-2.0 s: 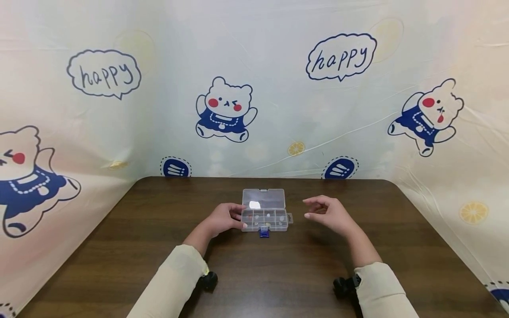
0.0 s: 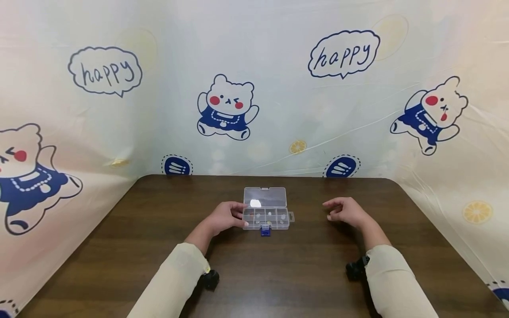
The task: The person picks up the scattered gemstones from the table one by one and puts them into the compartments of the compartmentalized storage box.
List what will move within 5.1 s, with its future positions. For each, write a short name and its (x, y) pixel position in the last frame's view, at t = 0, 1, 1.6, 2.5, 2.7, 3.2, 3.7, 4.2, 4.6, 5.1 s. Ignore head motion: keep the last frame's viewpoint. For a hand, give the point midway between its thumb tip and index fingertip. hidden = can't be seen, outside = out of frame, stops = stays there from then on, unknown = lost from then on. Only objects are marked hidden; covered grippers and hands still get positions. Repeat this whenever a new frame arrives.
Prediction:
small pale gemstone: (328, 217) (329, 217) (328, 216) (321, 215) (317, 213) (303, 211) (293, 212) (287, 211) (281, 211) (273, 213)
right hand: (319, 213) (321, 219) (321, 218) (312, 215) (308, 213) (295, 212) (286, 212) (278, 211) (272, 211) (264, 213)

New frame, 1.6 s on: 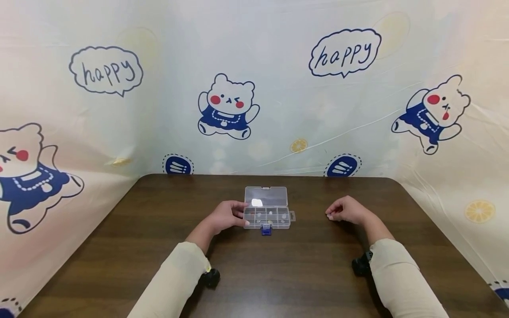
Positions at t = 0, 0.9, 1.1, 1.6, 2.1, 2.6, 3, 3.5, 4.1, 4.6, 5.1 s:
small pale gemstone: (328, 216) (322, 214) (317, 213) (304, 211) (293, 211) (288, 210) (282, 211) (273, 213) (262, 214) (257, 215) (252, 218)
right hand: (321, 218) (312, 214) (308, 213) (295, 211) (286, 211) (279, 210) (273, 211) (265, 212) (253, 214) (247, 216) (242, 220)

